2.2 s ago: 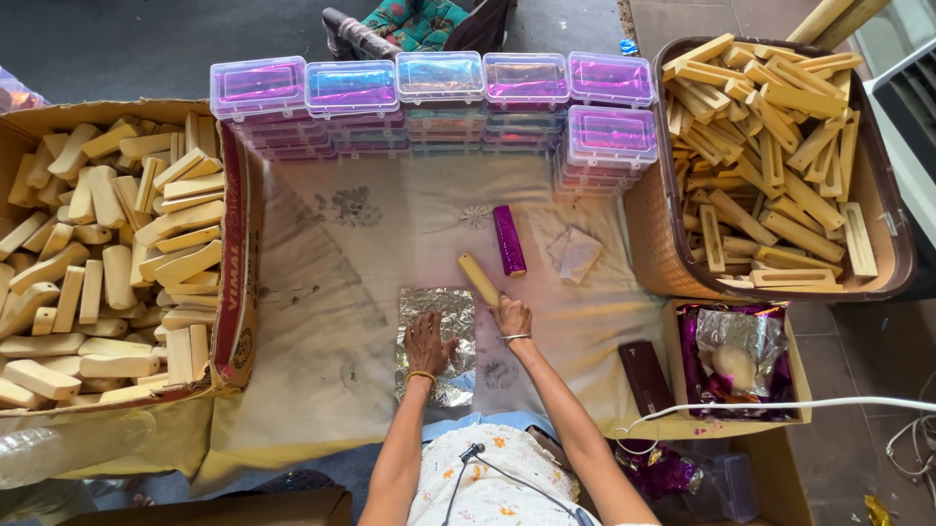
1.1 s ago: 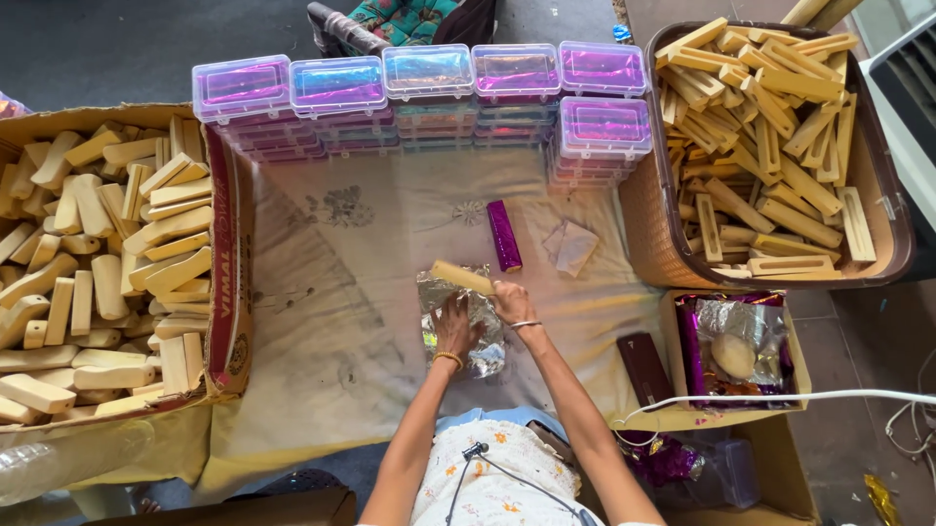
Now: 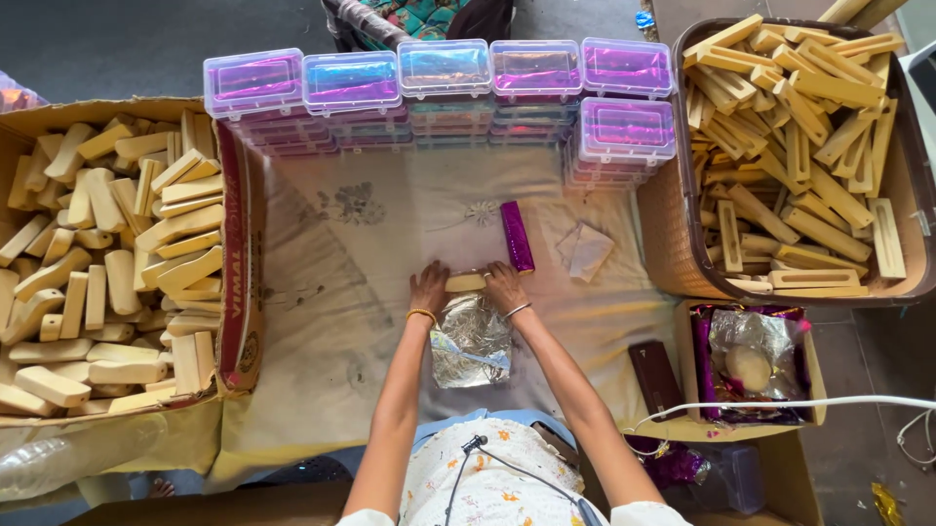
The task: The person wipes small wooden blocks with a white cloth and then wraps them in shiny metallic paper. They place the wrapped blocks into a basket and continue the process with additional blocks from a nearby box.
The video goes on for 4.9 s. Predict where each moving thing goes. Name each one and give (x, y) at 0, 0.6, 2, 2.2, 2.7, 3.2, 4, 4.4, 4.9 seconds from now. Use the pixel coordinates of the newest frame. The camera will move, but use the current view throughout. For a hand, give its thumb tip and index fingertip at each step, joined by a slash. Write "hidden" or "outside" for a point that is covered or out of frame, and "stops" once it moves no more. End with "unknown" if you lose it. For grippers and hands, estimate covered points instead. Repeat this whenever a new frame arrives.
orange and silver foil wrapper: (469, 333) (469, 339) (474, 309) (470, 308) (470, 310) (472, 310) (458, 306) (452, 307) (458, 312)
left hand: (456, 293)/(447, 266) (448, 304)/(448, 284) (454, 286)/(454, 280) (461, 286)/(457, 274) (452, 286)/(452, 279) (453, 282)/(459, 272) (448, 331)/(455, 305) (446, 347)/(439, 342) (451, 285)/(454, 282)

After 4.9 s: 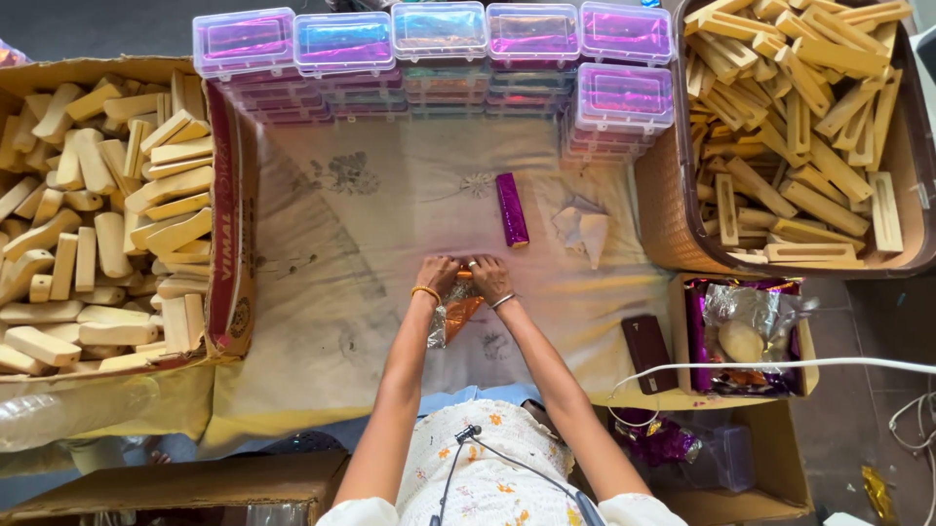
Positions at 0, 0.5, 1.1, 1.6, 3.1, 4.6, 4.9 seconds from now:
orange and silver foil wrapper: (459, 298) (473, 298) (467, 293) (473, 294) (474, 282) (479, 300) (480, 285)
left hand: (452, 271)/(455, 268) (455, 269)/(456, 267) (463, 275)/(463, 258) (460, 272)/(464, 260) (465, 281)/(466, 269) (468, 311)/(470, 284) (475, 313)/(436, 269)
right hand: (474, 270)/(469, 257) (477, 288)/(484, 271) (478, 271)/(472, 258) (476, 279)/(479, 260) (474, 289)/(478, 268) (487, 305)/(492, 291) (496, 294)/(502, 282)

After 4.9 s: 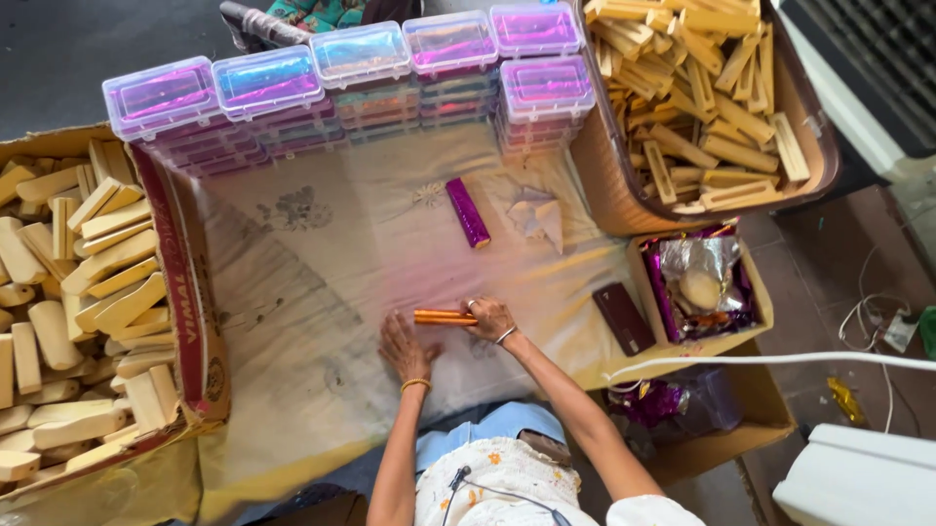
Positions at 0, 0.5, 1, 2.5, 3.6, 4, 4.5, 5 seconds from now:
orange and silver foil wrapper: (445, 317) (502, 202) (499, 203) (501, 211) stops
slotted wooden block: hidden hidden hidden hidden hidden hidden (686, 120) (493, 302)
slotted wooden block: hidden hidden hidden hidden hidden hidden (703, 127) (513, 288)
left hand: (445, 345)/(397, 310) (454, 352)/(407, 313) (451, 352)/(409, 311) (477, 361)/(445, 310) (484, 356)/(452, 308) (485, 355)/(453, 306) (479, 356)/(446, 309) (497, 298)/(498, 294)
right hand: (462, 323)/(465, 310) (495, 220)/(519, 210) (493, 215)/(509, 211) (658, 183)/(671, 148) (644, 181)/(653, 154) (652, 179)/(650, 150) (673, 131)/(682, 126) (503, 292)/(516, 272)

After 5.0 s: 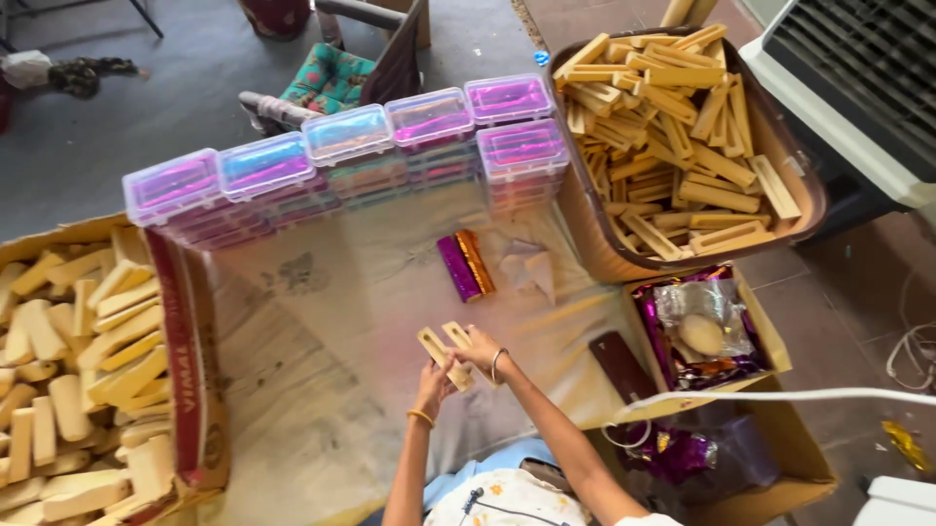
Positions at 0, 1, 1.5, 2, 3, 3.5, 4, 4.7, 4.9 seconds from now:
white cloth: (528, 267) (478, 268) (339, 336) (307, 371) (294, 382) (308, 371) (315, 361) (331, 363) (339, 366)
slotted wooden block: (443, 358) (355, 372) (355, 372) (357, 383) (347, 392) (344, 376) (342, 362) (352, 358) (351, 364)
slotted wooden block: (462, 342) (390, 319) stops
right hand: (450, 348)/(465, 325) (479, 291)/(490, 272) (382, 339)/(382, 332) (356, 418)/(344, 375) (332, 388)/(334, 372) (348, 363)/(344, 364) (354, 357)/(348, 360) (374, 343)/(356, 359) (363, 350)/(364, 358)

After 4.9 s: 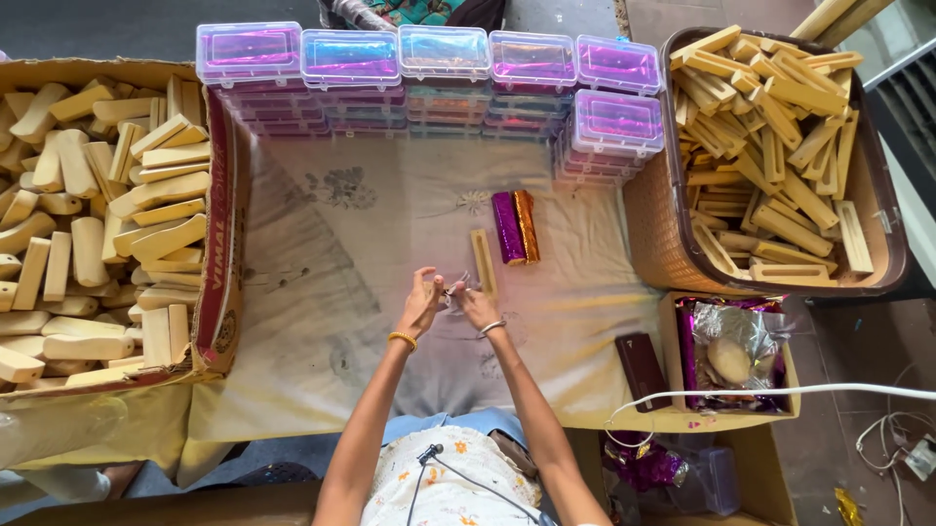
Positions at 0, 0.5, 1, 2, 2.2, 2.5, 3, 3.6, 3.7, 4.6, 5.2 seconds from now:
white cloth: (456, 289) (462, 280) (461, 282) (421, 287) (426, 299) (440, 303) (447, 304) (453, 305) (458, 309) (433, 283) (433, 279)
slotted wooden block: (445, 294) (446, 289) (444, 292) (421, 290) (419, 290) (434, 292) stops
left hand: (440, 277)/(431, 268) (438, 275)/(430, 271) (436, 277)/(428, 277) (431, 287)/(419, 283) (418, 287)/(412, 274) (424, 289)/(420, 266) (424, 287)/(422, 264) (434, 288)/(426, 263) (428, 290)/(423, 266) (430, 292)/(429, 274) (434, 293)/(431, 266)
right hand: (460, 284)/(452, 293) (453, 286)/(458, 288) (450, 288)/(456, 287) (438, 293)/(429, 284) (436, 297)/(432, 282) (446, 296)/(448, 288) (454, 300)/(455, 291) (460, 295)/(461, 288) (467, 301)/(467, 295) (439, 296)/(439, 278) (441, 290)/(445, 281)

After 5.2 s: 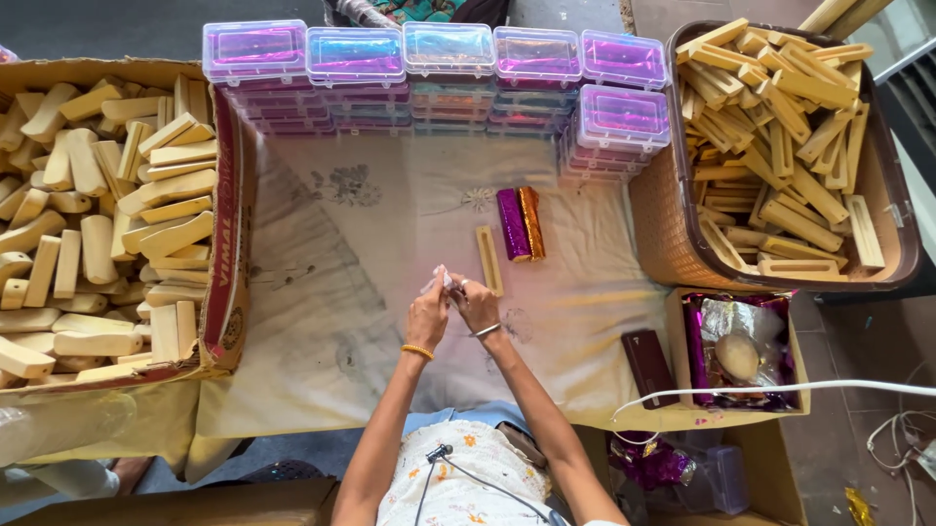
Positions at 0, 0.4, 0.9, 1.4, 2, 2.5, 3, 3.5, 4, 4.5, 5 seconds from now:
white cloth: (442, 278) (458, 294) (466, 295) (461, 293) (459, 294) (440, 273) (445, 274) (475, 278) (481, 274) (444, 296) (461, 257)
slotted wooden block: (446, 289) (451, 296) (450, 293) (448, 289) (443, 288) (467, 275) (467, 278) (454, 284) (451, 284) (414, 268) (470, 269)
left hand: (443, 292)/(441, 265) (432, 294)/(433, 262) (431, 291)/(429, 262) (432, 282)/(431, 262) (431, 280)/(426, 263) (430, 277)/(428, 270) (424, 276)/(427, 275) (426, 269)/(433, 268) (412, 270)/(424, 271) (428, 281)/(434, 278) (458, 293)/(460, 294)
right hand: (450, 289)/(454, 279) (461, 298)/(464, 287) (469, 302)/(470, 298) (460, 297)/(457, 293) (459, 300)/(457, 295) (441, 287)/(438, 263) (438, 289)/(435, 261) (480, 274)/(474, 273) (492, 276)/(491, 271) (452, 286)/(454, 279) (463, 276)/(460, 249)

